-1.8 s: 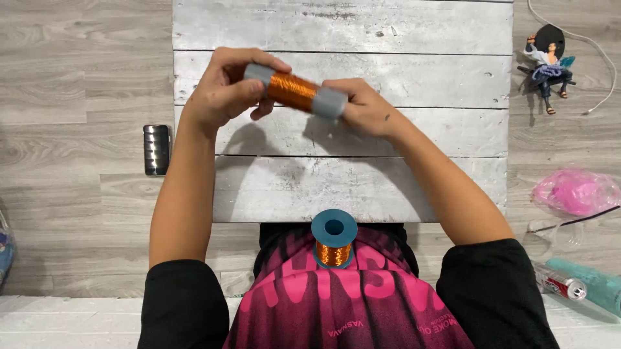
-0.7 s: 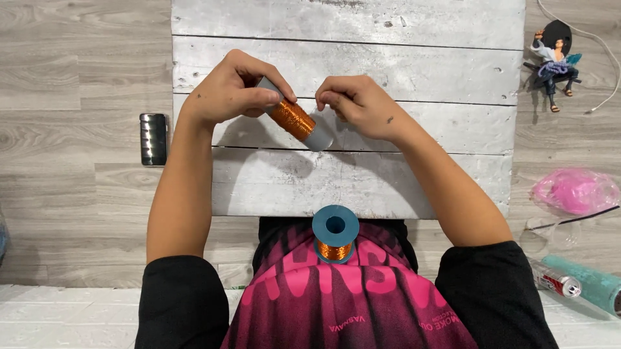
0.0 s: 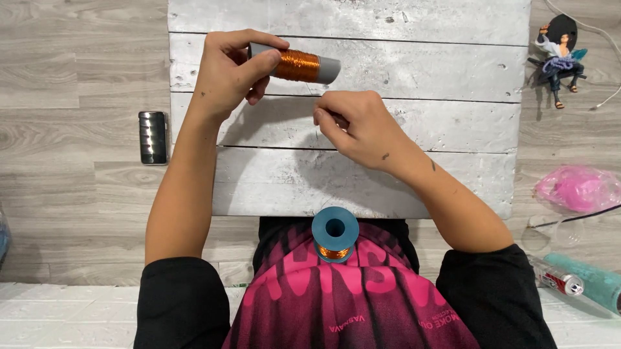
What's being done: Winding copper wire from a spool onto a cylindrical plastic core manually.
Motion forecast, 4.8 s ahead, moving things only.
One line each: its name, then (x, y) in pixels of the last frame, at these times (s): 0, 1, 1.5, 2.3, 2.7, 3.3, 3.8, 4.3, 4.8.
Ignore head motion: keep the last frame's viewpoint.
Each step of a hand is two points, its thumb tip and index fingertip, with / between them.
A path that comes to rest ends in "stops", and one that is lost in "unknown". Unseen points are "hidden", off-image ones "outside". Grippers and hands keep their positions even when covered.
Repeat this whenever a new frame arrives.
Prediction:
gray plastic tube wound with copper wire: (295, 65) (314, 93) (315, 100) (318, 92) (306, 61) (306, 83) (304, 96) (308, 119) (304, 90)
left hand: (278, 54)/(288, 53) (305, 83)/(312, 82) (308, 91)/(314, 89) (291, 73)/(308, 77) (293, 58)/(301, 48) (292, 76)/(301, 75) (297, 87)/(303, 86) (295, 97)/(306, 104) (281, 64)/(299, 74)
right hand: (321, 113)/(324, 127) (348, 85)/(341, 103) (345, 85)/(341, 103) (314, 100)/(310, 107) (309, 110)/(307, 129) (334, 93)/(329, 113) (339, 89)/(336, 110) (337, 113)/(335, 130) (306, 125)/(314, 145)

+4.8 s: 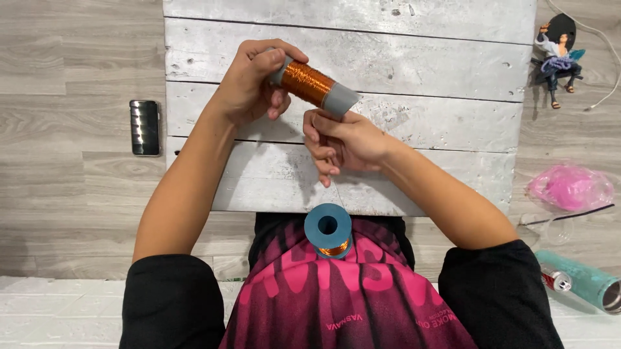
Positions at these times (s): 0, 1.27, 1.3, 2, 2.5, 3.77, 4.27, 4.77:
gray plastic tube wound with copper wire: (309, 83) (306, 169) (308, 168) (359, 143) (366, 132) hidden hidden hidden
blue spool of copper wire: (329, 232) (329, 232) (329, 232) (329, 230) (327, 231) (446, 76) (459, 71) (452, 72)
left hand: (286, 54)/(305, 66) (322, 139)/(323, 154) (322, 136)/(323, 153) (342, 105)/(360, 123) (343, 96)/(358, 114) unknown
right hand: (311, 120)/(318, 140) (328, 158)/(324, 179) (326, 157)/(324, 179) (348, 196)/(342, 218) (329, 224)/(346, 239) (429, 71)/(451, 88) (444, 61)/outside outside

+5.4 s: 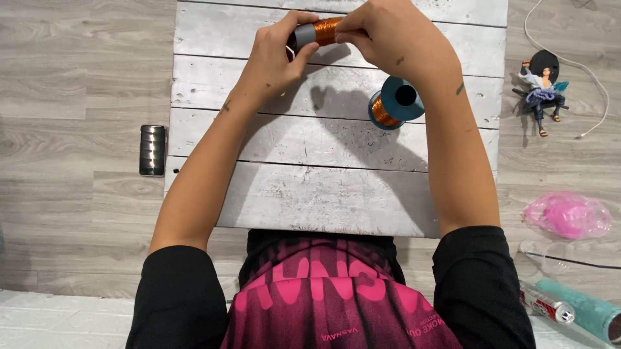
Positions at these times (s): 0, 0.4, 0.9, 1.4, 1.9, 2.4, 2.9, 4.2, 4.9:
gray plastic tube wound with copper wire: (328, 31) (349, 60) (341, 37) (331, 14) (347, 57) (340, 24) (343, 15) hidden outside
left hand: (314, 45)/(317, 23) (323, 76)/(337, 43) (324, 60)/(331, 20) (314, 41)/(313, 2) (325, 62)/(341, 43) (336, 59)/outside (345, 41)/(336, 11) (340, 55)/(350, 40) (370, 19)/outside
right hand: (344, 34)/(361, 49) (357, 30)/(347, 39) (352, 36)/(355, 49) (347, 43)/(348, 62) (346, 63)/(352, 45) (340, 35)/(348, 31) (345, 29)/(341, 23) (384, 43)/(380, 54) (392, 22)/(382, 34)

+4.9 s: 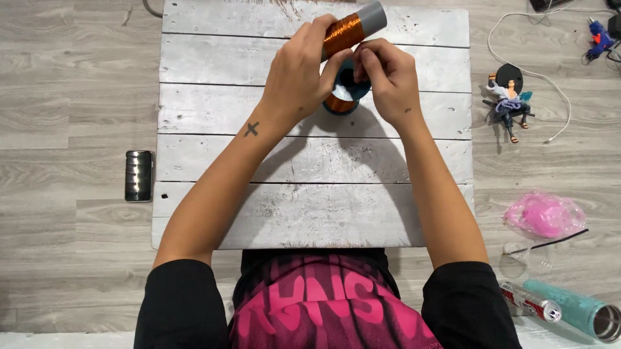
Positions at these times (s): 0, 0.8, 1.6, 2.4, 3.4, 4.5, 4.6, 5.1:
gray plastic tube wound with copper wire: (343, 33) (281, 58) (286, 105) (318, 160) (307, 98) (290, 175) (286, 169) (277, 101)
blue spool of copper wire: (345, 89) (334, 96) stops
left hand: (344, 50)/(336, 26) (280, 73)/(288, 44) (284, 110)/(304, 107) (313, 168)/(310, 159) (294, 99)/(293, 82) (294, 174)/(290, 163) (291, 169)/(281, 158) (283, 102)/(275, 100)
right hand: (365, 51)/(356, 63) (325, 104)/(336, 60) (340, 102)/(332, 114) (350, 98)/(334, 102) (330, 111)/(325, 116) (316, 112)/(310, 115) stops

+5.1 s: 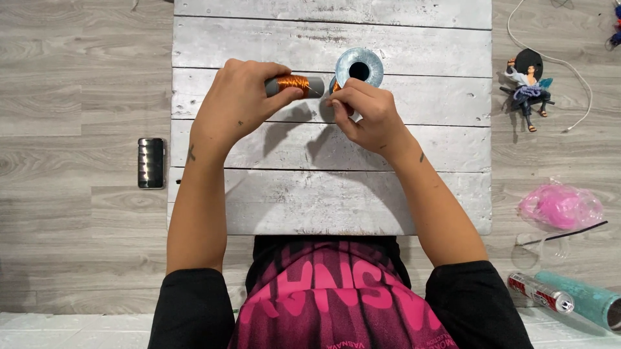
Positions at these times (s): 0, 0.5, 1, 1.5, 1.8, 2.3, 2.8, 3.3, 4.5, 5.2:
gray plastic tube wound with copper wire: (294, 87) (310, 44) (323, 53) (325, 53) (326, 53) (329, 89) (311, 142) (304, 129) (280, 27) (262, 17)
blue spool of copper wire: (353, 80) (353, 80) (353, 80) (353, 80) (353, 80) (353, 80) (353, 80) (353, 80) (353, 92) (370, 86)
left hand: (300, 89)/(291, 86) (317, 59)/(301, 29) (327, 67)/(322, 37) (328, 67)/(323, 37) (329, 65)/(325, 37) (325, 93)/(330, 75) (314, 143)/(314, 136) (308, 138)/(290, 122) (283, 43)/(270, 2) (267, 29)/outside
right hand: (336, 99)/(331, 105) (341, 89)/(333, 99) (348, 88)/(338, 94) (349, 85)/(347, 85) (350, 86)/(351, 87) (345, 90)/(346, 100) (319, 118)/(318, 118) (313, 109)/(313, 107) (335, 98)/(350, 41) (384, 92)/(387, 32)

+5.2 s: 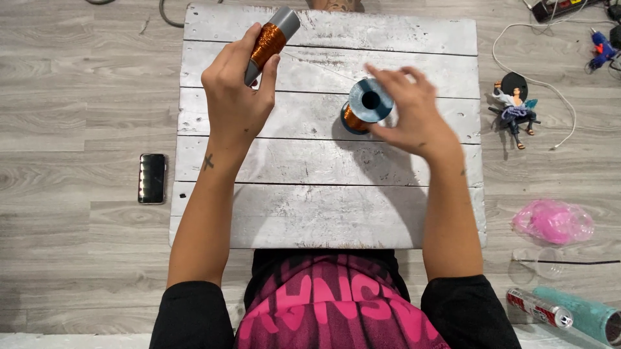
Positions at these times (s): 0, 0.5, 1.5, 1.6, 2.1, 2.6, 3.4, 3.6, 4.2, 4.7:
gray plastic tube wound with copper wire: (269, 46) (266, 42) (262, 40) (272, 43) (291, 53) (312, 136) (316, 74) (325, 75) (339, 100) (352, 90)
blue spool of copper wire: (366, 107) (377, 104) (417, 95) stops
left hand: (273, 56)/(258, 25) (271, 52)/(256, 23) (267, 50)/(251, 19) (276, 54)/(262, 25) (295, 65)/(288, 42) (308, 139)/(315, 120) (320, 87)/(312, 61) (326, 90)/(322, 64) (328, 100)/(339, 98) (344, 112)/(345, 93)
right hand: (379, 112)/(381, 58) (369, 114)/(371, 63) (342, 109)/(362, 49) (312, 95)/(321, 48) (312, 90)/(304, 92) (333, 102)/(331, 103) (344, 99)/(334, 96) (347, 93)/(338, 91) (335, 111)/(340, 82) (346, 97)/(355, 75)

